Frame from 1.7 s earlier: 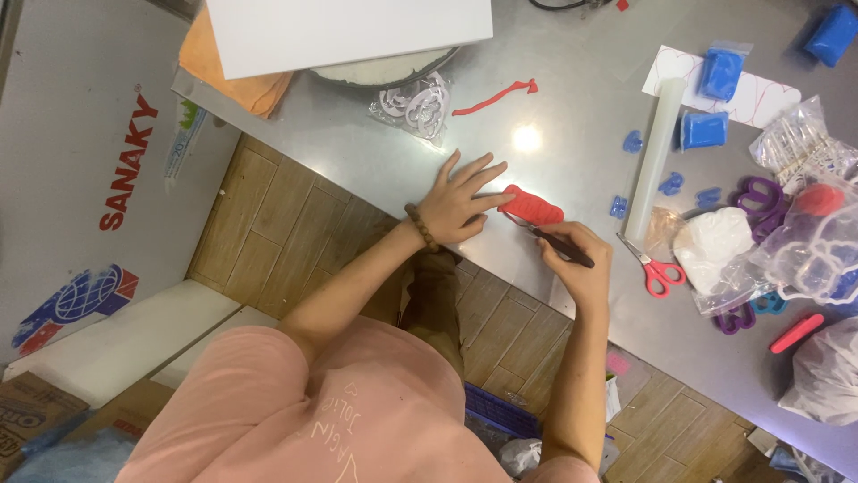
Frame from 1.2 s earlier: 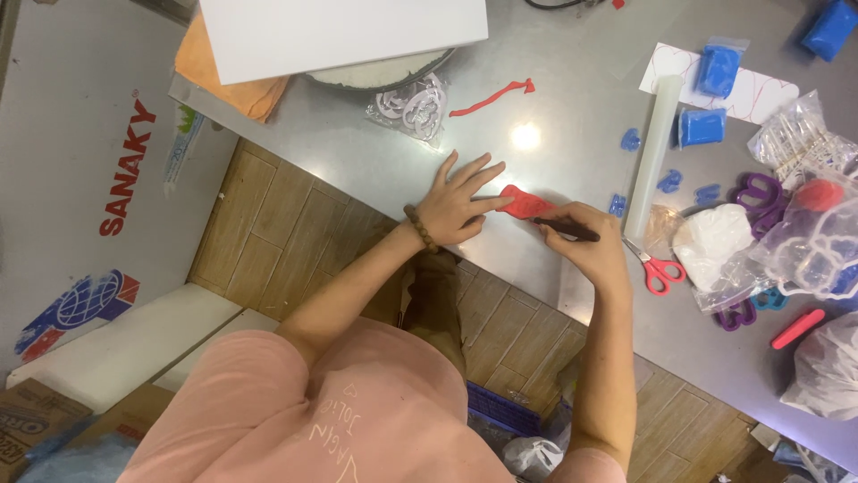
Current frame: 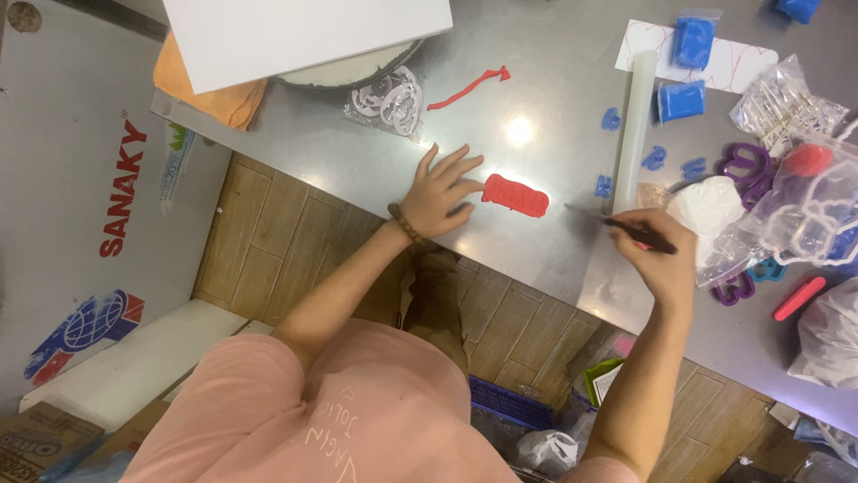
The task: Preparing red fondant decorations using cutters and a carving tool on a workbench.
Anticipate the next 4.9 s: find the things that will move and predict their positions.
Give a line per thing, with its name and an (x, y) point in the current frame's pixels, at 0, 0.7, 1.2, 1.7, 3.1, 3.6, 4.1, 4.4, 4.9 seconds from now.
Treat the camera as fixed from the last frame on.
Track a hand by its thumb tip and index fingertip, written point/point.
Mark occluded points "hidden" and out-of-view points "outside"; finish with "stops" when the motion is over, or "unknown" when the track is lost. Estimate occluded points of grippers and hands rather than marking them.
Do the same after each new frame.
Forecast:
red embossed fondant plaque: (515, 196) (515, 196) (515, 196) (517, 198) (557, 218) (571, 118) (558, 68) (590, 76) (656, 92)
dark-handled palette knife: (622, 227) (572, 245) (559, 228) (585, 208) hidden hidden hidden (530, 159) (530, 159)
tiny red fondant scrap: hidden (462, 141) (460, 115) stops
left hand: (468, 208)/(486, 190) (459, 162)/(461, 155) (477, 217)/(479, 186) (494, 187)/(500, 154) (559, 221)/(577, 146) (496, 154)/(498, 132) (499, 10)/outside outside/(551, 3) (577, 37)/(586, 20)
right hand: (615, 234)/(617, 218) (557, 240)/(565, 230) (534, 237)/(551, 220) (578, 242)/(582, 211) (563, 233)/(544, 200) (570, 170)/(584, 96) (533, 96)/(557, 68) (633, 79)/(595, 70) (713, 73)/(692, 57)

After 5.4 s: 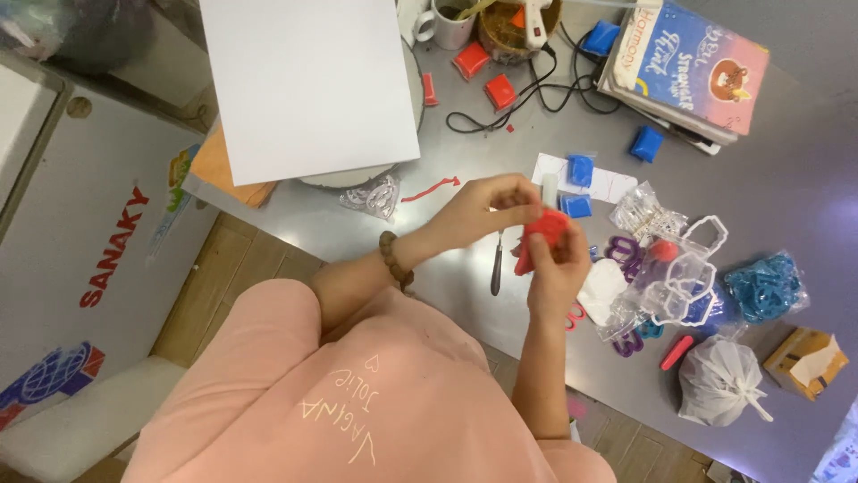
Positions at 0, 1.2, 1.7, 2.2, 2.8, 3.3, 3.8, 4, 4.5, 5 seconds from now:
red embossed fondant plaque: (542, 236) (441, 233) (444, 234) (443, 235) (446, 236) (454, 235) (454, 239) (454, 240) (452, 236) (462, 223)
dark-handled palette knife: (497, 260) (452, 249) (453, 254) (454, 254) (457, 262) (486, 240) (485, 235) (480, 234) (489, 262) (471, 267)
left hand: (534, 218)/(534, 211) (430, 231)/(415, 218) (434, 236)/(415, 220) (433, 238)/(416, 221) (436, 234)/(418, 220) (459, 232)/(460, 224) (460, 233)/(458, 228) (460, 233)/(457, 229) (458, 238)/(457, 227) (478, 233)/(471, 231)
right hand: (549, 233)/(558, 215) (459, 258)/(459, 246) (456, 257)/(454, 248) (459, 256)/(456, 248) (465, 264)/(462, 257) (493, 243)/(491, 237) (490, 236)/(487, 232) (489, 235)/(483, 234) (489, 261)/(495, 258) (470, 262)/(474, 263)

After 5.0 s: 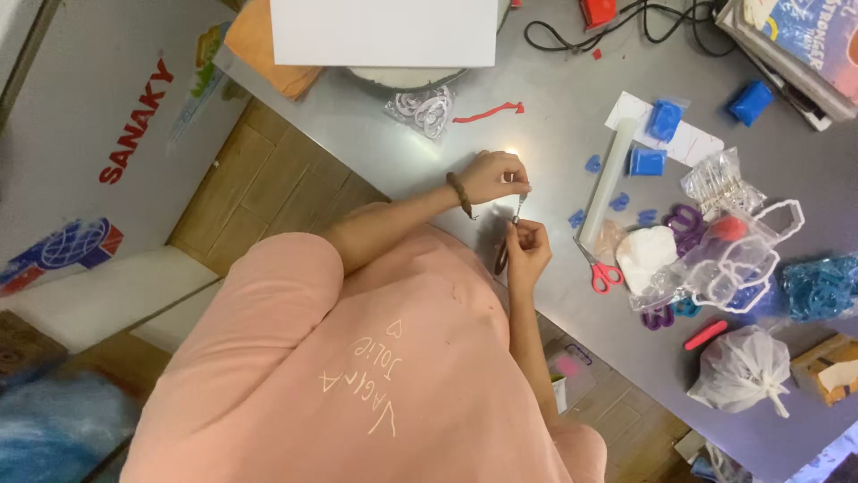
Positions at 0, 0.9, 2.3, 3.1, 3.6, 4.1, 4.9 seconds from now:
red embossed fondant plaque: (509, 177) (473, 186) (470, 183) (462, 191) (522, 221) (544, 267) (535, 282)
dark-handled palette knife: (512, 229) (494, 212) (532, 198) stops
left hand: (526, 192)/(518, 188) (484, 172)/(485, 162) (439, 179)/(445, 160) (455, 204)/(457, 175) (517, 224)/(514, 206) (534, 275)/(572, 247) (528, 303)/(571, 273)
right hand: (511, 224)/(515, 226) (486, 218)/(494, 223) (499, 201)/(503, 183) (506, 210)/(507, 197) (542, 212)/(532, 203) (554, 251)/(541, 249) (542, 262)/(532, 253)

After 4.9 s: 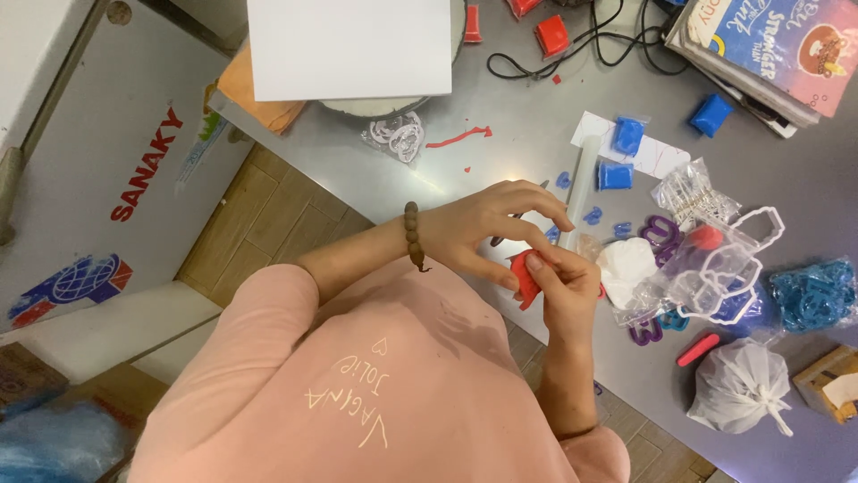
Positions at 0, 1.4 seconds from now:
red embossed fondant plaque: (527, 275) (548, 246)
left hand: (517, 292)/(555, 259) (529, 299)/(566, 223)
right hand: (535, 259)/(526, 250) (571, 235)/(565, 226)

